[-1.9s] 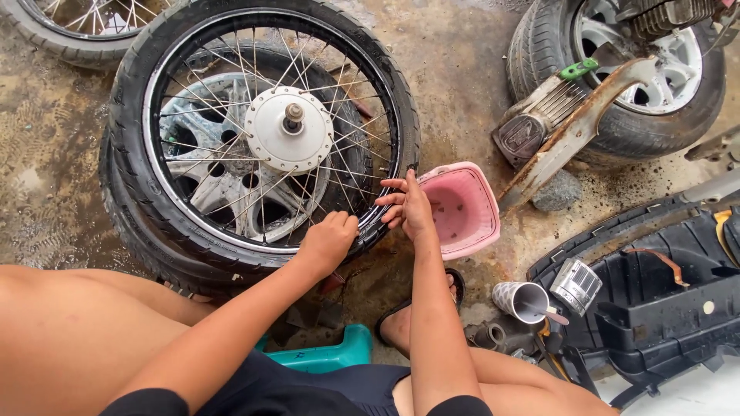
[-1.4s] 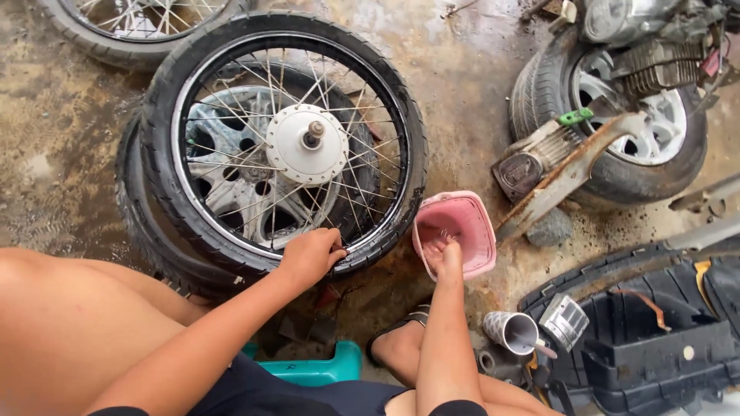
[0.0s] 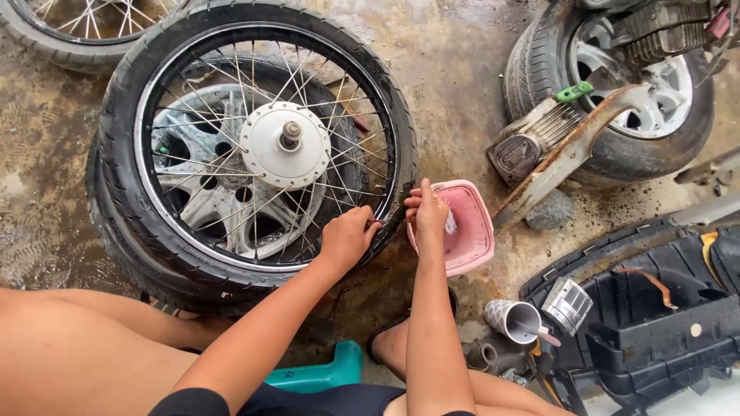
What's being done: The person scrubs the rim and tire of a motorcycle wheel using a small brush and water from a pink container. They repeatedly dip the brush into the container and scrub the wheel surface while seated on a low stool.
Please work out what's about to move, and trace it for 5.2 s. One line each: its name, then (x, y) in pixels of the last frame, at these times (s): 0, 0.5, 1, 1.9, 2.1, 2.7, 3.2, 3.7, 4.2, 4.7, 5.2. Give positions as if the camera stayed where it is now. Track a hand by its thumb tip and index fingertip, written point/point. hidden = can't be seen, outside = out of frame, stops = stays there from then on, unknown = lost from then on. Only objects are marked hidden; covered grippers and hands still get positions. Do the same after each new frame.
small dark reddish scrubbing pad: (375, 222) (346, 243) (318, 255) hidden hidden hidden (369, 229) hidden hidden hidden hidden
left hand: (378, 225)/(369, 224) (352, 245)/(345, 244) (324, 259)/(316, 258) (386, 208)/(381, 209) (385, 213)/(377, 213) (334, 257)/(325, 252) (368, 236)/(359, 233) (361, 239)/(351, 239) (336, 256)/(326, 255) (382, 222)/(374, 220) (338, 260)/(329, 254)
right hand: (427, 179)/(412, 192) (390, 219)/(400, 228) (397, 199)/(403, 211) (394, 197)/(405, 209) (404, 201)/(406, 205) (447, 222)/(429, 224) (395, 186)/(379, 205) (423, 180)/(391, 195) (444, 188)/(404, 191) (450, 193)/(408, 190) (449, 225)/(434, 229)

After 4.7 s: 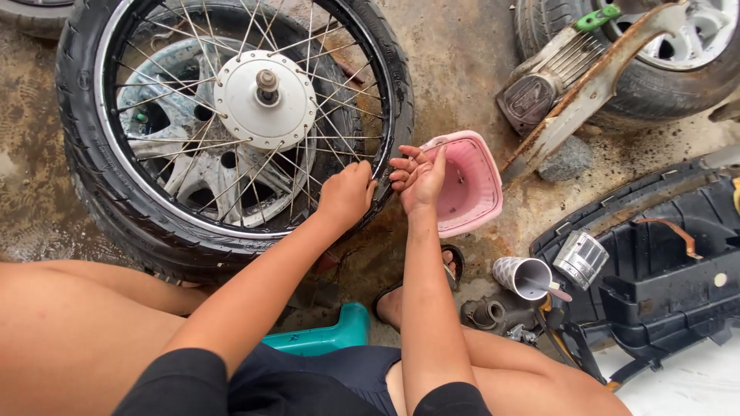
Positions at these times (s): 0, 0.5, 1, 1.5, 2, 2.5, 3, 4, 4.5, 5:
small dark reddish scrubbing pad: hidden hidden hidden hidden (366, 188) (341, 212) hidden hidden hidden hidden
left hand: (373, 184)/(365, 182) (328, 226)/(319, 221) (364, 187)/(359, 183) (342, 215)/(336, 217) (367, 190)/(361, 190) (342, 212)/(334, 217) (333, 219)/(326, 225) (343, 213)/(336, 217) (354, 203)/(350, 207) (364, 192)/(359, 198)
right hand: (446, 148)/(402, 148) (450, 184)/(434, 188) (390, 140)/(375, 163) (429, 139)/(394, 156) (443, 144)/(412, 153) (429, 161)/(411, 174) (406, 137)/(379, 164) (418, 137)/(384, 152) (435, 146)/(410, 156) (409, 155)/(387, 182)

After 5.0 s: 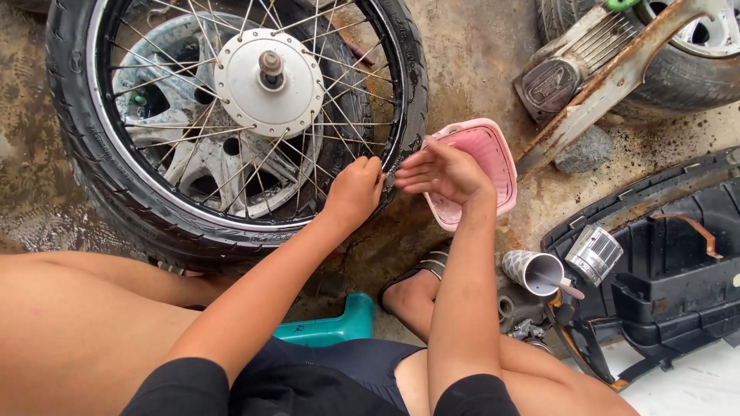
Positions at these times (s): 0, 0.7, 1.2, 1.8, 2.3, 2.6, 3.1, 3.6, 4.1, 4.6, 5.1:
small dark reddish scrubbing pad: hidden hidden hidden (385, 169) (315, 214) (312, 213) (332, 209) (360, 190) (336, 206) (364, 188) (384, 162)
left hand: (379, 176)/(374, 182) (360, 195)/(361, 198) (360, 195)/(356, 200) (387, 167)/(380, 171) (319, 214)/(313, 212) (317, 215)/(316, 211) (339, 207)/(340, 204) (370, 191)/(364, 190) (343, 211)/(337, 210) (370, 187)/(364, 192) (391, 163)/(383, 164)
right hand: (427, 137)/(403, 165) (433, 116)/(390, 137) (457, 120)/(409, 130) (457, 120)/(410, 128) (460, 159)/(444, 168) (447, 149)/(435, 166) (403, 124)/(374, 152) (426, 121)/(379, 142) (431, 126)/(401, 139) (465, 159)/(443, 166) (415, 137)/(405, 143)

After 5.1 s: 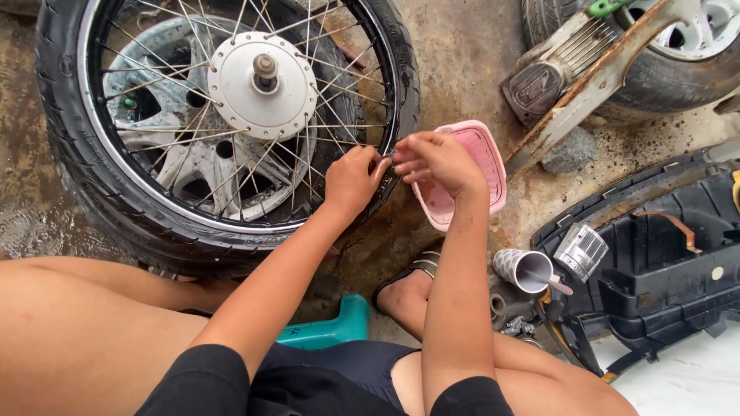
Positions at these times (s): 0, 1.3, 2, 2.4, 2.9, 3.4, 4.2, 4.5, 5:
small dark reddish scrubbing pad: (377, 163) (404, 170) (402, 159) (399, 161) (380, 185) (395, 166) (382, 184) (390, 174) (393, 168)
left hand: (384, 163)/(376, 165) (372, 212)/(365, 176) (372, 224)/(366, 173) (370, 224)/(366, 173) (369, 223)/(366, 170) (370, 228)/(367, 171) (363, 237)/(365, 176) (364, 232)/(361, 169) (357, 230)/(359, 166)
right hand: (407, 138)/(398, 144) (394, 168)/(401, 159) (392, 154)/(394, 146) (393, 155)/(396, 150) (373, 181)/(377, 181) (388, 158)/(390, 161) (372, 176)/(374, 179) (381, 166)/(383, 173) (366, 187)/(370, 193)

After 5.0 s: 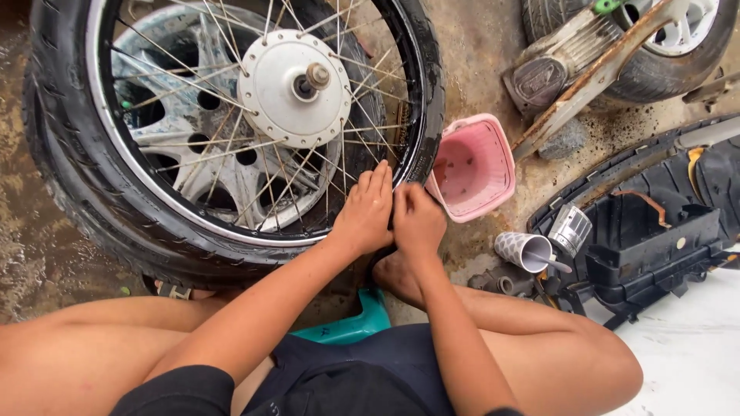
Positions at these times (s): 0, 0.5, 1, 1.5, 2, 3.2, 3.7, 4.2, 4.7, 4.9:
small dark reddish scrubbing pad: (422, 169) (425, 163) hidden hidden hidden hidden (426, 176) (407, 199) (425, 178) (426, 181)
left hand: (386, 231)/(387, 168) (394, 232)/(389, 172) (388, 236)/(389, 177) (376, 250)/(371, 198) (380, 248)/(372, 204) (379, 245)/(373, 201) stops
right hand: (397, 190)/(399, 195) (416, 155)/(417, 160) (403, 179)/(404, 186) (400, 189)/(401, 194) (408, 174)/(408, 185) (382, 187)/(386, 198) (415, 169)/(418, 172) (400, 192)/(401, 200) (414, 168)/(418, 174) (411, 176)/(416, 175)

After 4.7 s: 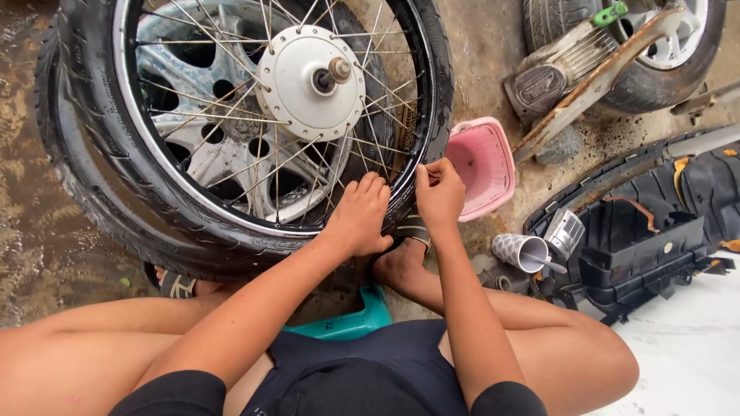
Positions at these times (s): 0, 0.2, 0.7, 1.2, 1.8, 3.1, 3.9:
small dark reddish scrubbing pad: (431, 176) (433, 179) (434, 177) (425, 179) (426, 197) (395, 177) (402, 179)
left hand: (388, 240)/(384, 196) (388, 238)/(384, 195) (388, 238)/(384, 195) (389, 239)/(386, 194) (406, 193)/(406, 183) (399, 186)/(391, 187) (403, 186)/(394, 181)
right hand: (421, 166)/(425, 172) (418, 174)/(423, 173) (421, 178)/(432, 166) (427, 175)/(427, 169) (425, 198)/(430, 192) (421, 197)/(419, 192) (444, 142)/(432, 150)

